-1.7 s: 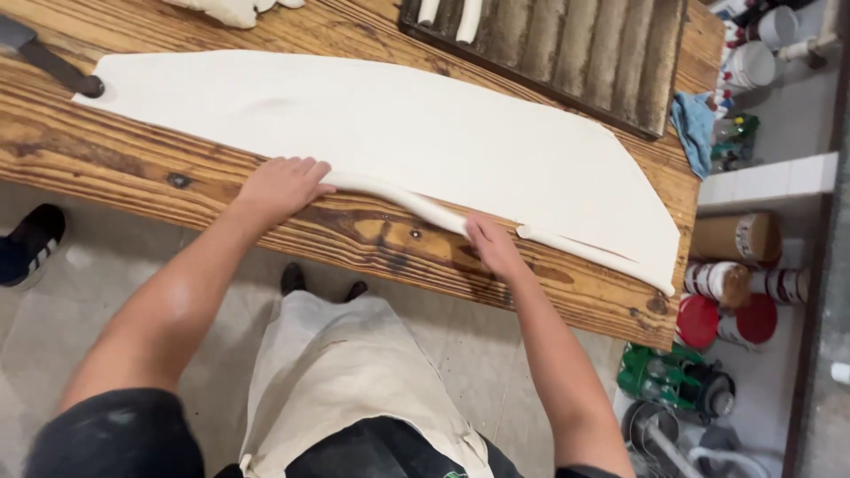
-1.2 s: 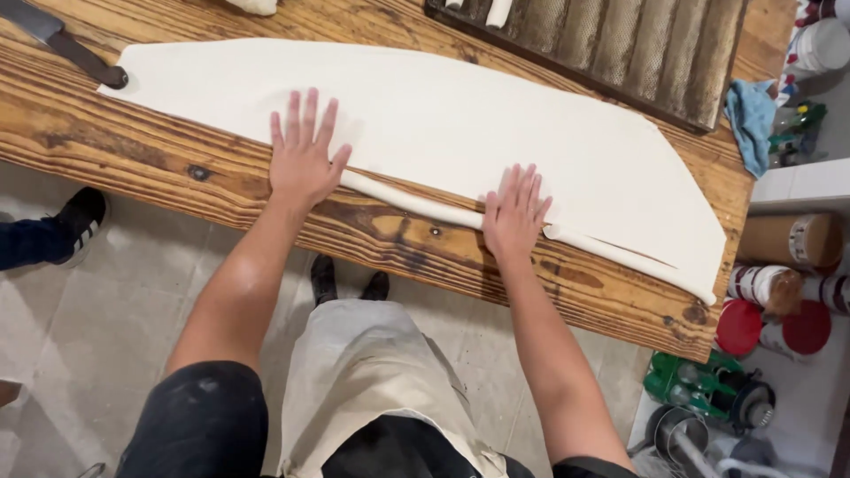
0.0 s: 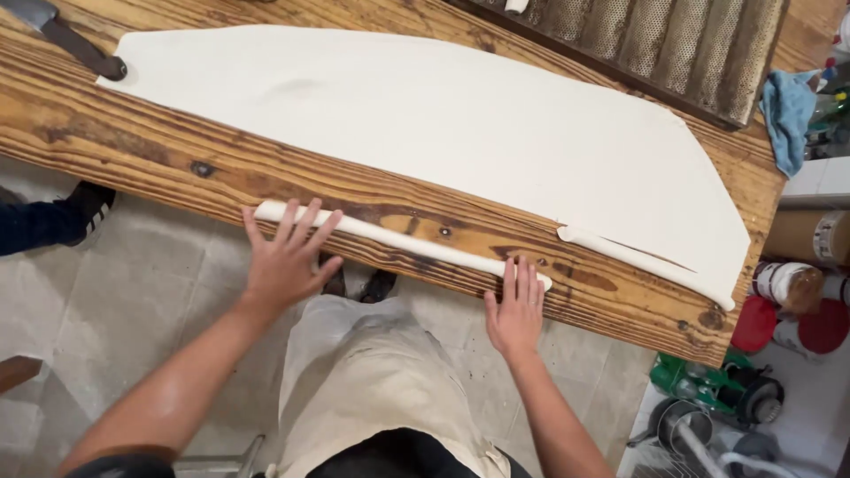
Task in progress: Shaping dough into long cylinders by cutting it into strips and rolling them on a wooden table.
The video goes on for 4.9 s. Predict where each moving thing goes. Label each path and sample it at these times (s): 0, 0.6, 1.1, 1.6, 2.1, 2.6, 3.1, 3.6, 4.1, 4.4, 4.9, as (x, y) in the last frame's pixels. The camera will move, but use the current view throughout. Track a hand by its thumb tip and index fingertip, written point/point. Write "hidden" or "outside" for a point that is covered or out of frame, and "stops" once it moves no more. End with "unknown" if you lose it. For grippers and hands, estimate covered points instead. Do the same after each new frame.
long dough roll: (401, 242) (404, 242) (407, 258) (410, 239) (418, 224) (417, 227) (416, 239) (418, 243) (415, 222) (422, 201) (425, 208)
left hand: (342, 258)/(341, 213) (332, 245)/(330, 210) (406, 248)/(409, 220) (411, 221)/(417, 191) (429, 191)/(430, 158) (422, 195)/(428, 159) (423, 222)/(422, 182) (421, 233)/(414, 191) (371, 249)/(372, 206) (401, 177)/(384, 129) (376, 201)/(370, 160)
right hand: (486, 293)/(509, 261) (493, 279)/(506, 249) (469, 247)/(449, 220) (475, 223)/(469, 198) (466, 192)/(474, 172) (451, 208)/(470, 181) (446, 229)/(463, 213) (442, 239)/(461, 228) (466, 283)/(486, 250) (470, 217)/(494, 182) (494, 233)/(499, 206)

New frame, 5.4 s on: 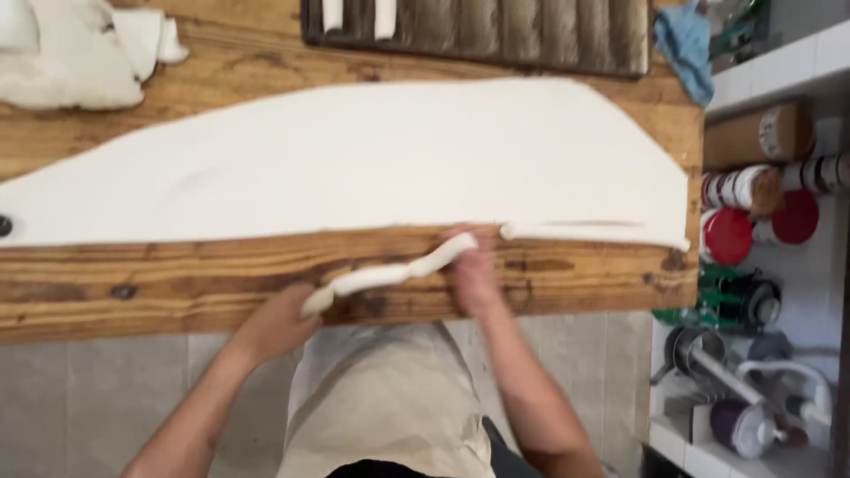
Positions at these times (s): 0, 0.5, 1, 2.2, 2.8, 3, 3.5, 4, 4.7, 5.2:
long dough roll: (379, 276) outside outside hidden hidden hidden hidden hidden hidden hidden
long dough roll: (595, 234) (595, 234) (595, 234) (599, 225) (588, 245) (588, 251) (593, 237) (585, 246) (580, 274) (592, 270)
left hand: (319, 319)/(317, 300) (428, 28)/(441, 70) outside (553, 226)/(552, 218) (565, 217)/(543, 177) (578, 265)/(571, 226) (620, 246)/(599, 206) (568, 258)/(559, 221) (535, 296)/(518, 263) (590, 238)/(590, 220)
right hand: (467, 250)/(451, 234) outside outside (648, 233)/(652, 218) (637, 224)/(643, 193) (633, 254)/(631, 225) (619, 237)/(621, 207) (639, 253)/(646, 223) (650, 286)/(664, 256) (652, 227)/(619, 207)

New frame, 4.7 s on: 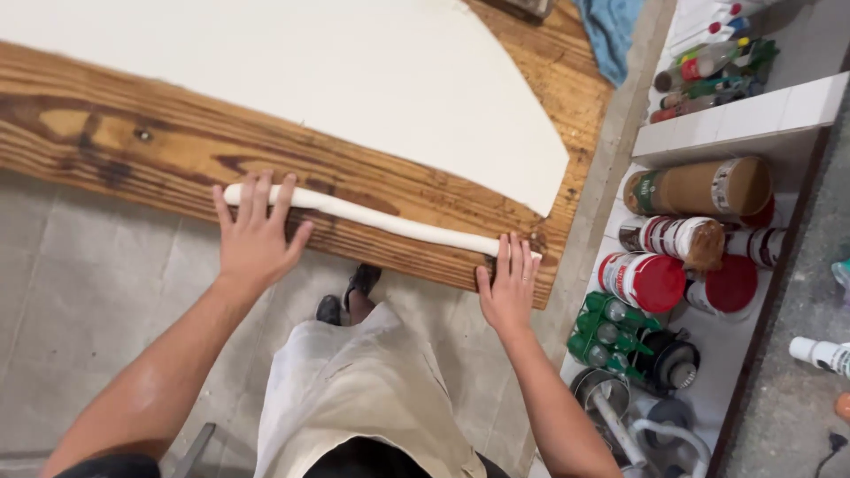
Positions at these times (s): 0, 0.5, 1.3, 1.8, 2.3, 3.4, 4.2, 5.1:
long dough roll: (382, 222) (388, 216) (389, 226) (403, 194) (398, 229) (396, 234) (398, 224) (400, 200)
left hand: (310, 228)/(293, 176) (383, 167)/(397, 150) (393, 213)/(397, 183) (409, 160)/(409, 120) (392, 216)/(402, 199) (387, 225)/(388, 193) (345, 227)/(340, 178) (344, 221)/(343, 179)
right hand: (478, 269)/(502, 236) (468, 179)/(447, 152) (432, 210)/(450, 173) (437, 171)/(463, 129) (430, 228)/(458, 188) (426, 238)/(438, 200) (446, 256)/(466, 220) (472, 245)/(487, 214)

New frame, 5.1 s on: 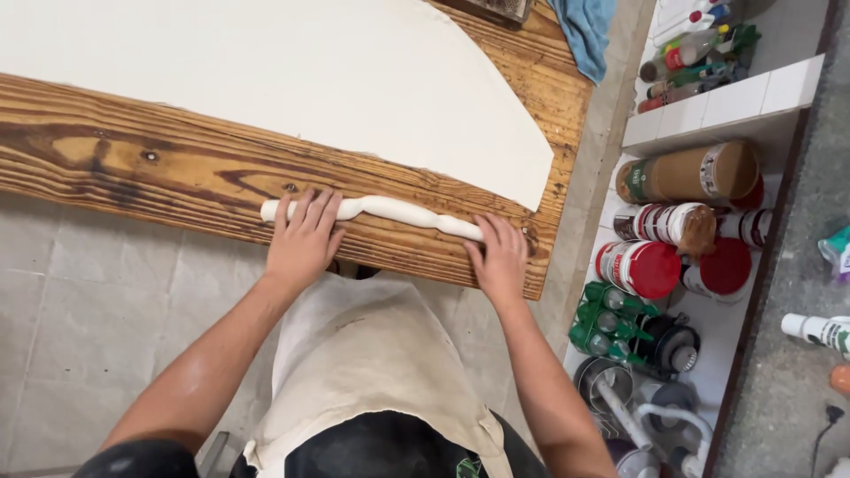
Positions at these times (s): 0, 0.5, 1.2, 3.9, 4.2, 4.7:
long dough roll: (393, 210) (392, 214) outside outside stops
left hand: (343, 233)/(339, 194) (345, 253)/(355, 230) outside/(280, 10) outside outside outside
right hand: (465, 246)/(477, 217) (472, 205)/(462, 193) outside outside outside outside

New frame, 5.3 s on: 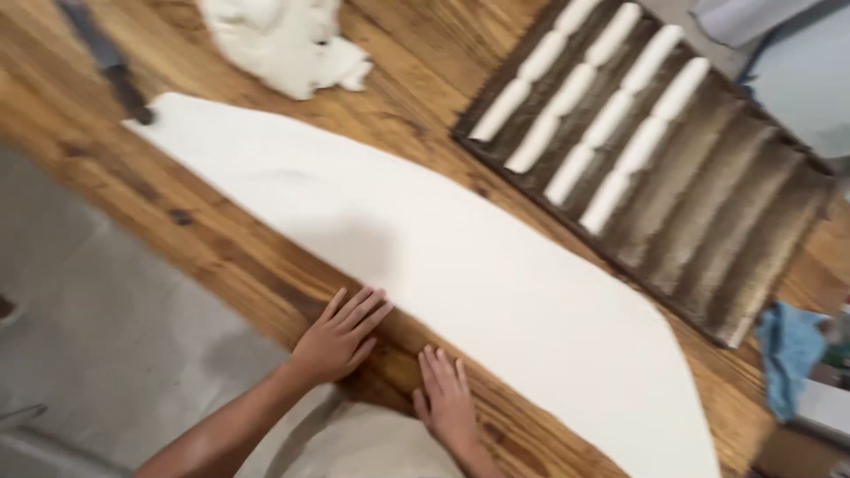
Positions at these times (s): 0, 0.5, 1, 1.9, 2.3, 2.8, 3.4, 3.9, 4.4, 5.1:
large flat dough sheet: (445, 259) (445, 259) (445, 259) (436, 254) (446, 265) (467, 277) (482, 281) (466, 247) (447, 231) (465, 245)
dark-handled knife: (109, 61) (109, 61) (72, 78) (63, 72) (63, 72) (63, 72) (63, 72) (63, 72) hidden hidden
left hand: (377, 339)/(391, 305) (164, 208)/(168, 169) (112, 141)/(102, 118) (169, 159)/(182, 113) (189, 166)/(216, 132) (240, 188)/(266, 151) (299, 246)/(333, 220) (355, 274)/(385, 239) (417, 329)/(449, 304) (481, 363)/(519, 347)
right hand: (416, 388)/(423, 356) (194, 262)/(194, 219) (160, 232)/(163, 189) (181, 174)/(207, 138) (231, 182)/(251, 146) (329, 184)/(368, 161) (331, 251)/(364, 227) (460, 264)/(502, 255) (437, 331)/(472, 308) (541, 354)/(574, 341)

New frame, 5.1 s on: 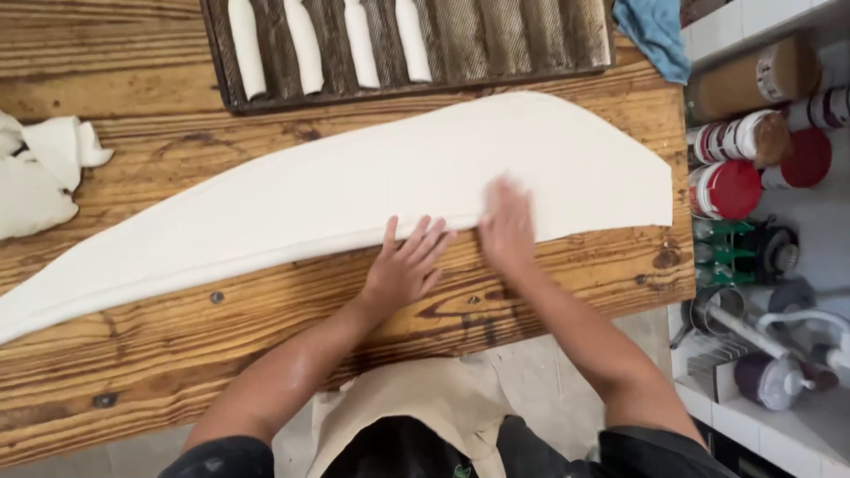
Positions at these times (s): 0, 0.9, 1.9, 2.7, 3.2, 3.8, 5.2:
large flat dough sheet: (365, 183) (381, 195) (405, 180) (407, 199) (324, 222) (251, 231) (216, 277)
dark-handled knife: hidden hidden hidden hidden hidden outside (31, 276)
left hand: (441, 271)/(454, 235) (555, 243)/(558, 204) (637, 237)/(642, 197) (484, 250)/(496, 227) (38, 339)/outside outside outside
right hand: (480, 218)/(495, 186) (568, 203)/(585, 168) (627, 228)/(641, 193) (664, 196)/(657, 171) (578, 211)/(582, 190) (322, 268)/(315, 260) (9, 309)/outside

